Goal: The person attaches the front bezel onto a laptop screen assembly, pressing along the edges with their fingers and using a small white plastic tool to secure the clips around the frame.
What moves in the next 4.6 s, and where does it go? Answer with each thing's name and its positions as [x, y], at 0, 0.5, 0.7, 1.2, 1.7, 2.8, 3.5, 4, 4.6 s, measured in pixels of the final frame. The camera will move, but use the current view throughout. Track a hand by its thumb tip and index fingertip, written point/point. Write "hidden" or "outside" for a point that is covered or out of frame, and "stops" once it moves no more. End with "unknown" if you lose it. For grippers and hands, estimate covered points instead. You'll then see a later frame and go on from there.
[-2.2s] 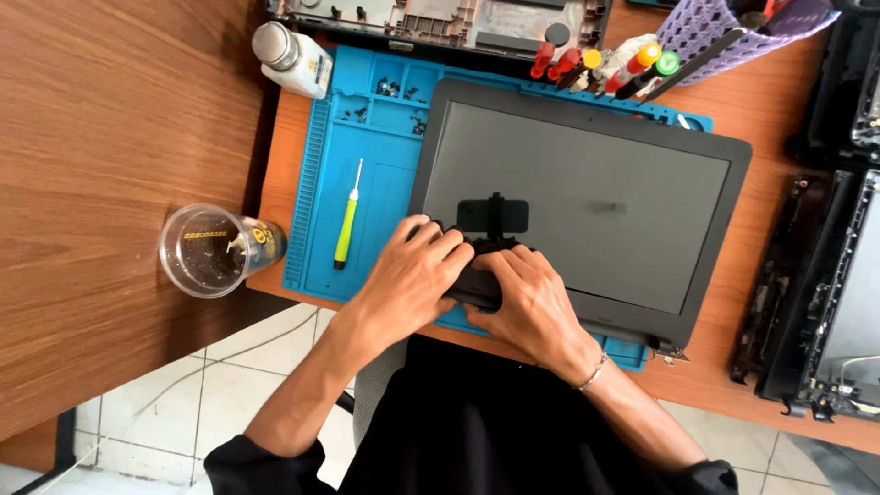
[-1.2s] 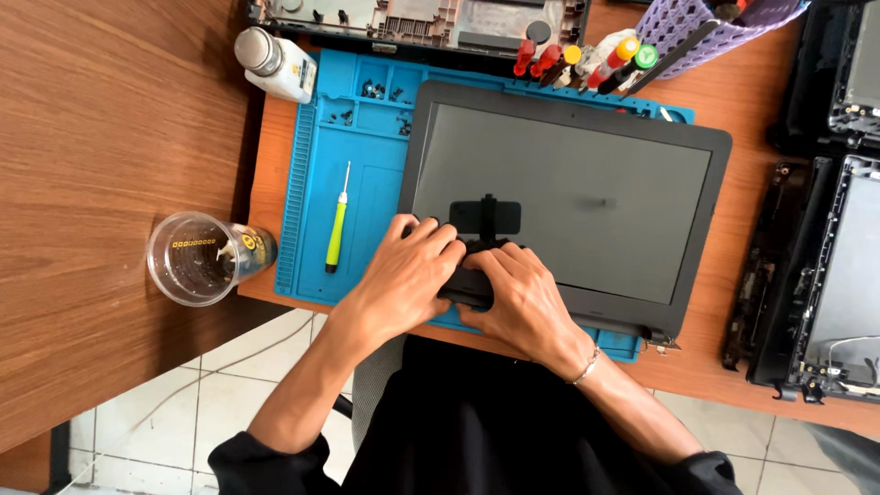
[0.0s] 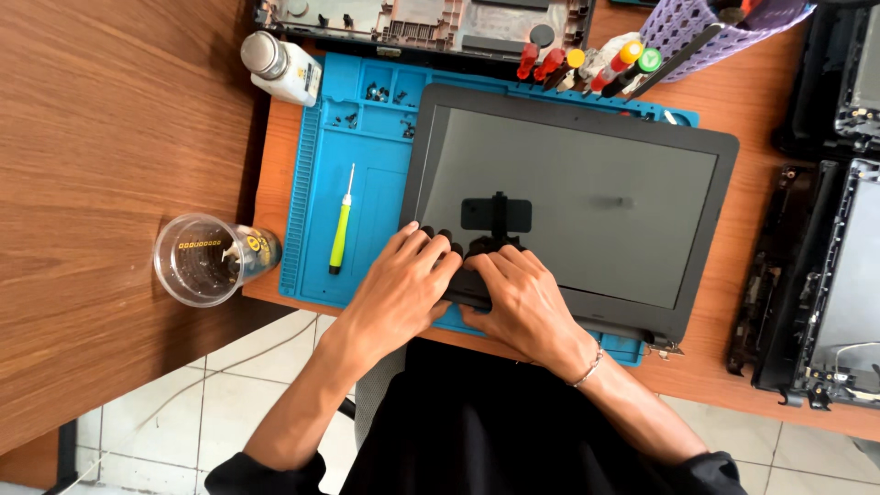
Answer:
flat-bladed pry tool with black handle: hidden hidden hidden hidden hidden hidden [799, 4] [875, 54] [525, 234]
left hand: [442, 303]/[452, 259] [433, 303]/[427, 240] [431, 300]/[406, 235] [433, 299]/[399, 230] [429, 302]/[412, 234] [499, 198]/[496, 188] [503, 179]/[499, 172] [504, 185]/[500, 178] [505, 246]/[507, 229]
right hand: [456, 304]/[460, 259] [465, 307]/[469, 268] [463, 304]/[469, 266] [464, 310]/[470, 261] [466, 310]/[467, 265] [746, 129]/[769, 133] [815, 23]/[838, 3] outside [560, 241]/[564, 229]

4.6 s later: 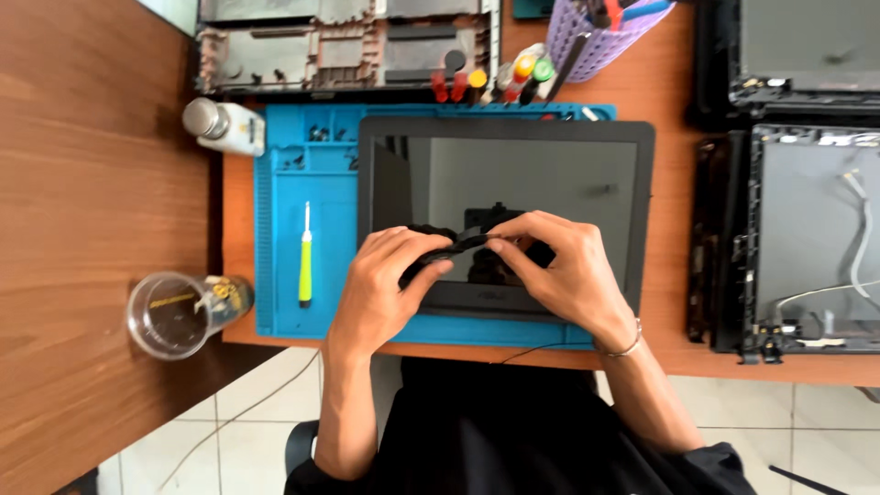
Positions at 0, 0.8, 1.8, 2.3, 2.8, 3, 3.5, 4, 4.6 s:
flat-bladed pry tool with black handle: [461, 246] [376, 256] [384, 265] [378, 262] [383, 262] [386, 266] [384, 257] [396, 260] [389, 257]
left hand: [445, 260]/[442, 244] [344, 245]/[368, 242] [367, 257]/[384, 256] [359, 249]/[370, 250] [363, 251]/[378, 251] [370, 256]/[384, 256] [367, 243]/[376, 243] [384, 246]/[392, 250] [366, 247]/[382, 244]
right hand: [493, 247]/[496, 234] [441, 323]/[432, 279] [423, 319]/[429, 279] stops

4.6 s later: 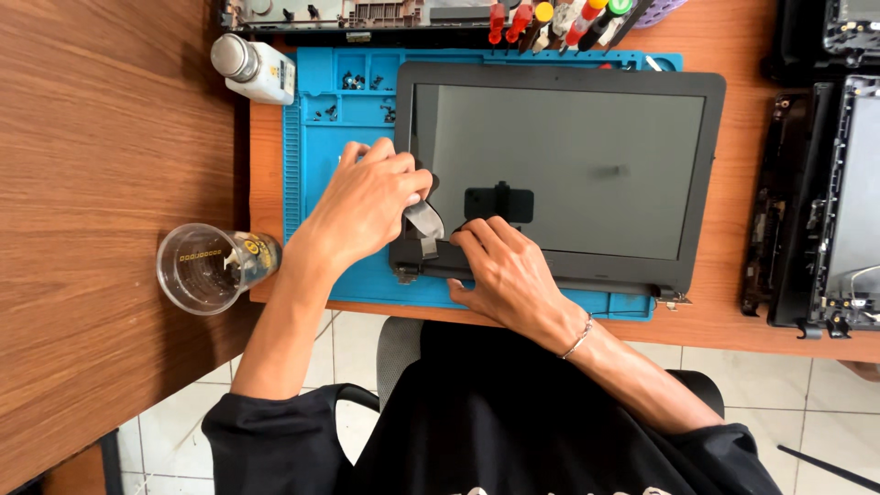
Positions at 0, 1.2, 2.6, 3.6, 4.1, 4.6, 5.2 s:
flat-bladed pry tool with black handle: [421, 216] [432, 223] [371, 218] [371, 203] stops
left hand: [397, 204]/[415, 201] [403, 218]/[432, 213] [369, 220]/[358, 226] [421, 282]/[418, 236] [424, 282]/[419, 233] [426, 281]/[421, 232] [431, 276]/[427, 230]
right hand: [456, 280]/[460, 243] [458, 279]/[461, 241] [445, 281]/[447, 240] [445, 278]/[445, 237] stops

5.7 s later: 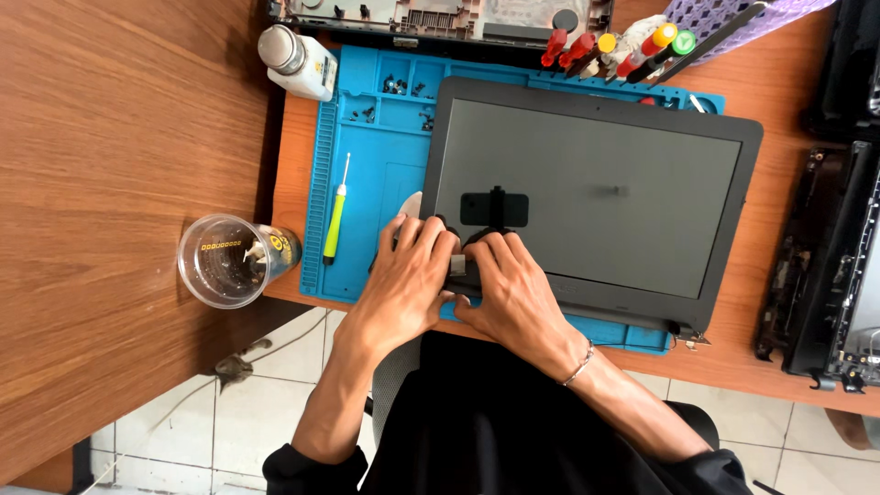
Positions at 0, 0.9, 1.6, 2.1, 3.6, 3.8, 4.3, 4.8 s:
flat-bladed pry tool with black handle: [410, 208] [410, 208] [410, 208] [410, 208] [410, 208] [406, 230] [400, 206] [624, 244]
left hand: [449, 293]/[450, 251] [448, 295]/[457, 226] [443, 296]/[452, 229] [447, 294]/[460, 238] [401, 238]/[381, 215] [408, 245]/[387, 221] [392, 218]/[384, 219] [582, 247]/[575, 247]
right hand: [462, 298]/[469, 253] [455, 294]/[459, 251] [460, 296]/[466, 257] [463, 302]/[468, 258] [532, 317]/[545, 275] [512, 308]/[522, 268] [520, 313]/[529, 272] [651, 314]/[655, 295]

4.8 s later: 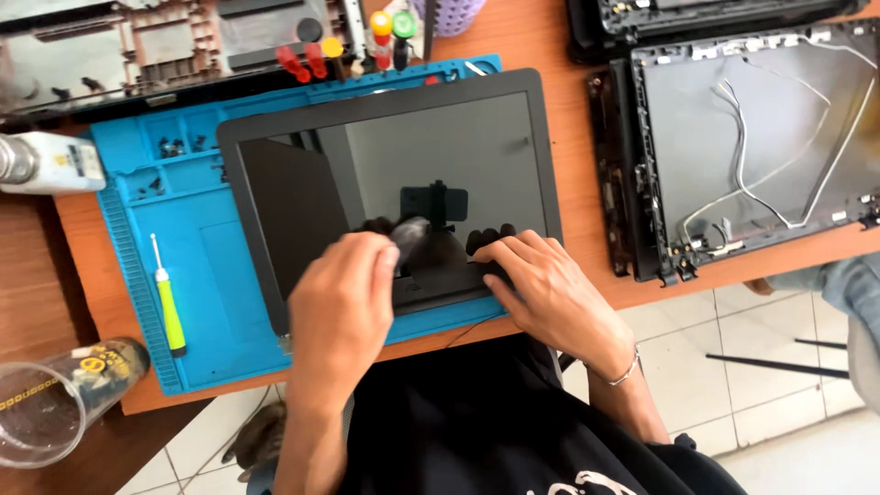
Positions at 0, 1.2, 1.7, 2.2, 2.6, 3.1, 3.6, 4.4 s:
flat-bladed pry tool with black handle: [406, 238] [515, 241] [527, 239] [534, 239] [531, 235] [533, 235] [528, 212] [528, 202]
left hand: [390, 249]/[385, 251] [505, 235]/[501, 230] [510, 228]/[515, 230] [530, 231]/[522, 229] [527, 219]/[518, 224] [533, 219]/[520, 215] [527, 193]/[514, 195] [531, 180]/[519, 174]
right hand: [489, 280]/[486, 260] [573, 238]/[561, 211] [571, 238]/[561, 210] [569, 240]/[559, 207] [567, 241]/[560, 215] [563, 241]/[560, 217] [562, 243]/[561, 219] [545, 219]/[557, 210]

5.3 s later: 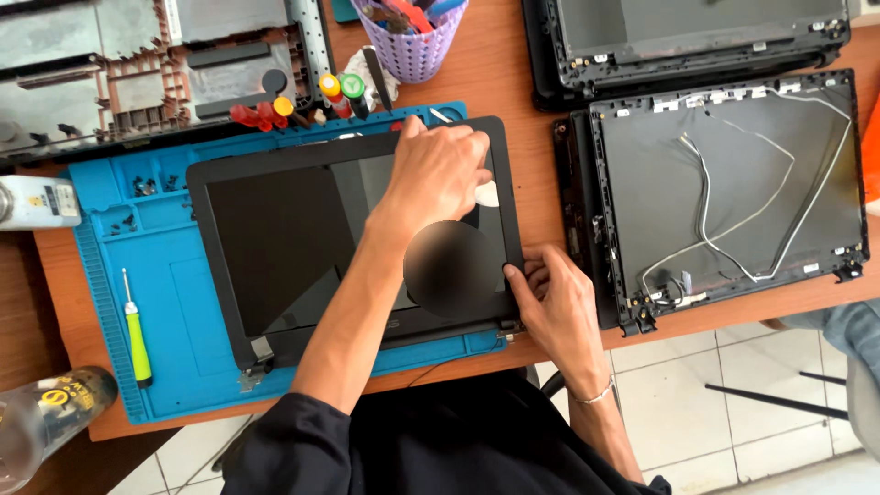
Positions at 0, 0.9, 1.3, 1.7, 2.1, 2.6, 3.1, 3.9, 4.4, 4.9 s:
laptop screen assembly with black bezel: [355, 242] [374, 247] [354, 254] [333, 256] [316, 258] stops
flat-bladed pry tool with black handle: [484, 194] [474, 201] [457, 207] [438, 213] [433, 211] [436, 196] stops
left hand: [484, 174]/[468, 169] [472, 189]/[460, 183] [454, 192]/[442, 189] [437, 204]/[420, 197] [432, 194]/[416, 196] [437, 175]/[420, 176] [429, 183]/[414, 193] stops
right hand: [501, 258]/[514, 248] [519, 223]/[513, 210] [492, 224]/[484, 212] [470, 228]/[473, 207] [462, 242]/[471, 219] [469, 242]/[476, 224] [480, 220]/[484, 208] [479, 213]/[474, 196] [480, 219]/[468, 192] [481, 220]/[468, 183]

